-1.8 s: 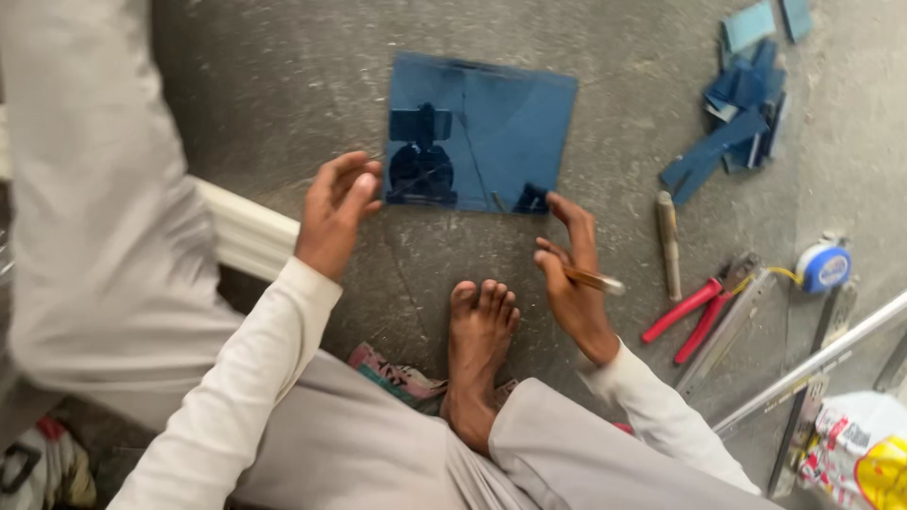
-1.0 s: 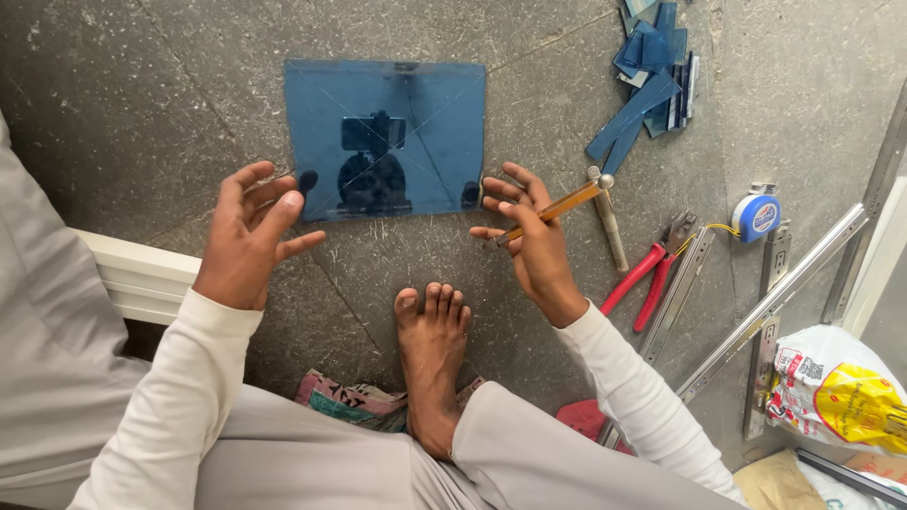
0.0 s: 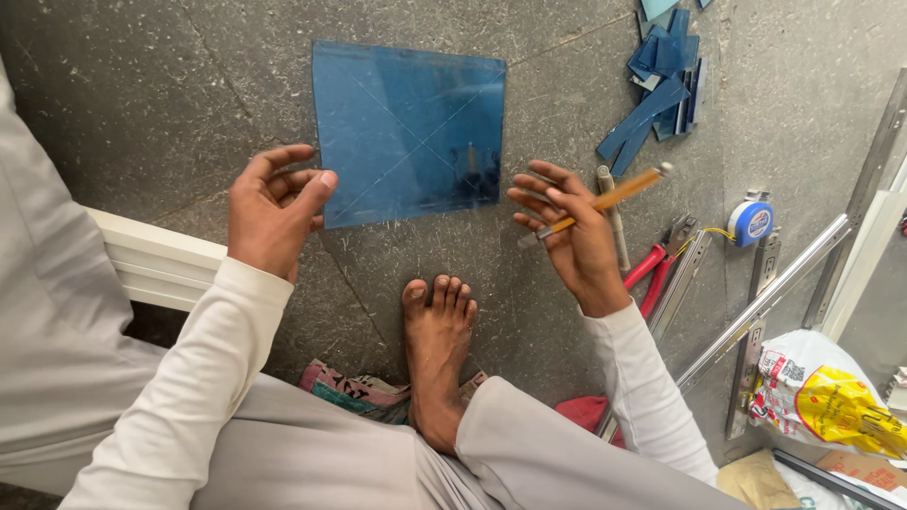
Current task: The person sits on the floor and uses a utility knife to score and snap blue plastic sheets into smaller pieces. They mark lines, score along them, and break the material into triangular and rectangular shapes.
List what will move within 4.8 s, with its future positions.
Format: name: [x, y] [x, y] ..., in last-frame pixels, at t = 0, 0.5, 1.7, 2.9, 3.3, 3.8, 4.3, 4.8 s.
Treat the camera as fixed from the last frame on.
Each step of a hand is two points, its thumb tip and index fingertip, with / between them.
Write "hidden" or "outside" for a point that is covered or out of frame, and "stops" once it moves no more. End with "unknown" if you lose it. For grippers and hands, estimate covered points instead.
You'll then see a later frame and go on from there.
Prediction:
blue translucent sheet: [408, 133] [413, 134] [385, 133] [400, 154] stops
orange-handled scoring cutter: [598, 204] [407, 327] [552, 234] [561, 228] [553, 231] [545, 230] [540, 237] [534, 223]
left hand: [331, 178]/[311, 151] [338, 173]/[337, 166] [284, 159]/[292, 151] [304, 171]/[313, 167] [303, 170]/[313, 164] [302, 168]/[313, 166] [304, 170]/[318, 161] [348, 183]/[328, 143]
right hand: [555, 192]/[538, 164] [418, 355]/[420, 343] [608, 240]/[578, 236] [619, 219]/[587, 223] [604, 220]/[576, 225] [595, 219]/[568, 226] [584, 237]/[563, 243] [583, 247]/[557, 238]

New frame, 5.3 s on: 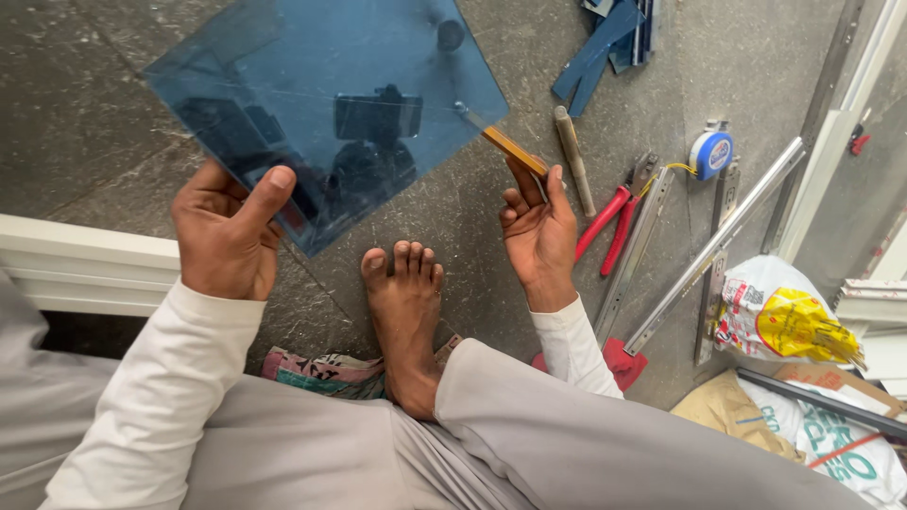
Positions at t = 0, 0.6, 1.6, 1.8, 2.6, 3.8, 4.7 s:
blue translucent sheet: [329, 102] [325, 100] [330, 102] [332, 104] [347, 109] [361, 120] [369, 126]
left hand: [285, 173]/[274, 157] [274, 172]/[273, 158] [278, 175]/[273, 165] [278, 170]/[274, 163] [286, 176]/[284, 171] [297, 180]/[299, 171] [303, 183]/[306, 172]
right hand: [563, 173]/[536, 165] [558, 172]/[531, 165] [578, 170]/[548, 164] [580, 166]/[549, 162] [568, 164]/[539, 160] [563, 159]/[531, 160] [557, 152]/[527, 157]

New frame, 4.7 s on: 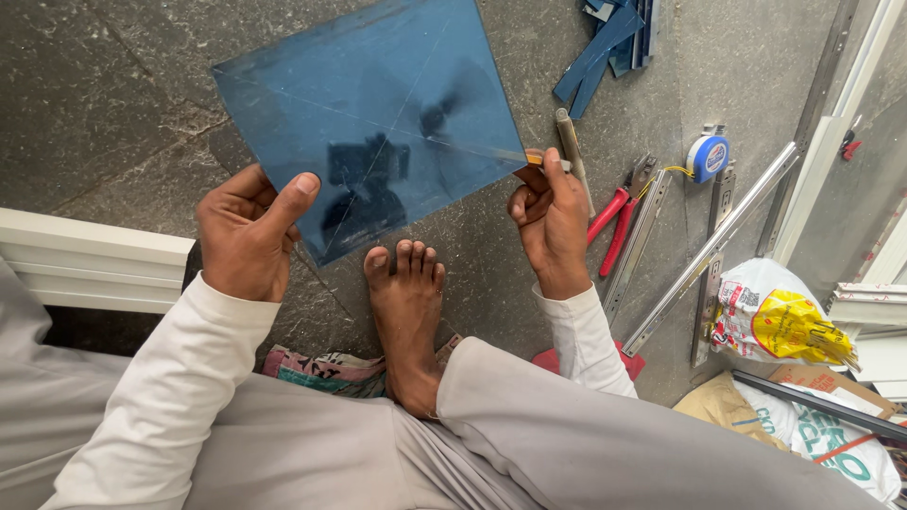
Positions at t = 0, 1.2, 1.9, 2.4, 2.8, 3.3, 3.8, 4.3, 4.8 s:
orange-handled scoring cutter: [499, 153] [486, 153] [453, 155] [452, 156] [453, 151] [454, 152] [456, 159] [463, 151] [465, 153]
right hand: [558, 153]/[528, 158] [536, 157]/[506, 165] [510, 174]/[477, 171] [511, 174]/[485, 180] [519, 173]/[491, 176] [520, 176]/[491, 175] [521, 176]/[496, 180] [532, 175]/[502, 172] [532, 181]/[503, 173]

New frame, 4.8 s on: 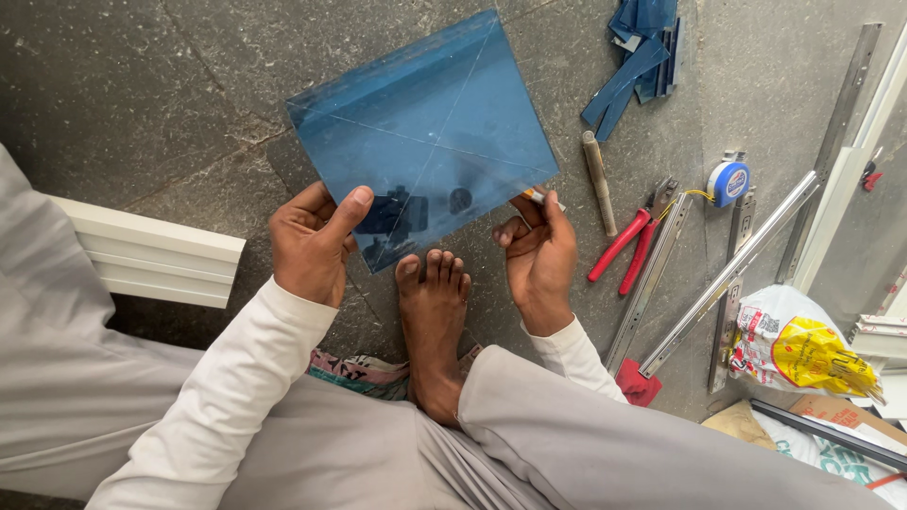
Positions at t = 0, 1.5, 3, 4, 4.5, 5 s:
blue translucent sheet: [427, 139] [425, 141] [433, 146] [438, 150] [445, 156] [449, 156]
orange-handled scoring cutter: [496, 171] [487, 176] [467, 168] stops
left hand: [364, 193]/[363, 188] [363, 198]/[365, 185] [373, 195]/[378, 187] [374, 201]/[380, 188] [382, 205]/[387, 191] [384, 207]/[390, 195]
right hand: [559, 200]/[531, 191] [553, 195]/[527, 196] [538, 195]/[504, 191] [539, 192]/[509, 194] [540, 195]/[515, 203] [538, 188]/[517, 190]

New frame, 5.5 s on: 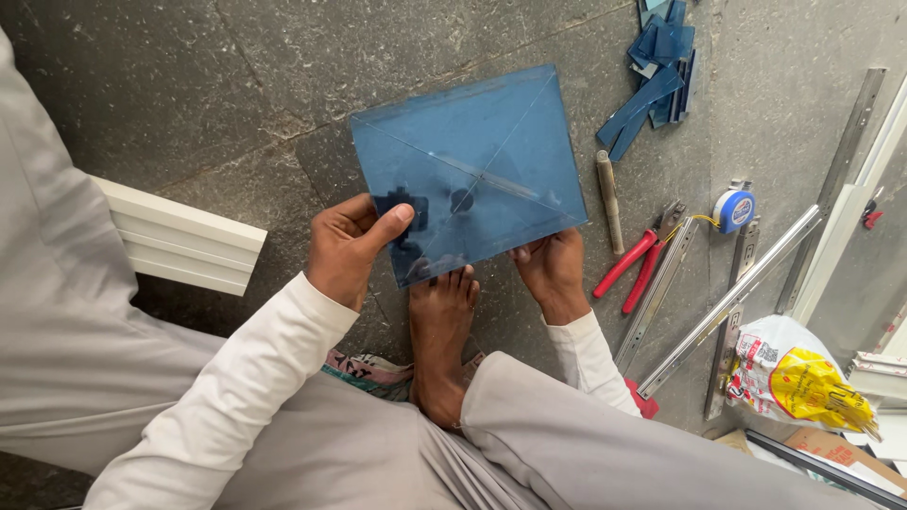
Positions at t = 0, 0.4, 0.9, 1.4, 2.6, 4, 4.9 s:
orange-handled scoring cutter: [486, 178] [496, 180] [501, 175] [508, 172] [499, 171] [491, 169] [487, 166]
right hand: [555, 205]/[529, 209] [568, 201]/[535, 209] [576, 193]/[544, 208] [574, 195]/[548, 207] [558, 201]/[536, 203] [556, 193]/[531, 205] [557, 197]/[529, 190]

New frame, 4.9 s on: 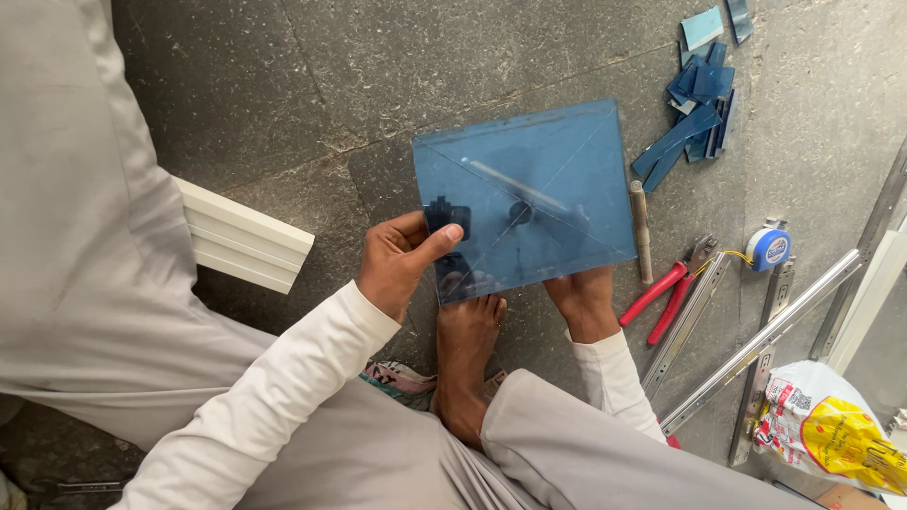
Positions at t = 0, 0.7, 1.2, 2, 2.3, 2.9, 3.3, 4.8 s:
blue translucent sheet: [526, 200] [470, 204] [460, 199] [439, 145] [446, 167] [487, 192] [473, 180] [473, 184]
orange-handled scoring cutter: [523, 190] [501, 252] [503, 250] [525, 254] [526, 250] stops
left hand: [456, 233]/[464, 220] [431, 217]/[436, 203] [426, 211]/[428, 204] [396, 183]/[390, 155] [423, 218]/[416, 178] [433, 216]/[447, 219] [427, 209]/[432, 222] [424, 211]/[420, 227]
right hand: [590, 224]/[563, 216] [555, 267]/[522, 263] [554, 261]/[523, 259] [583, 260]/[548, 253] [587, 258]/[549, 251] [585, 258]/[552, 252] [591, 257]/[564, 256] [586, 257]/[562, 262]

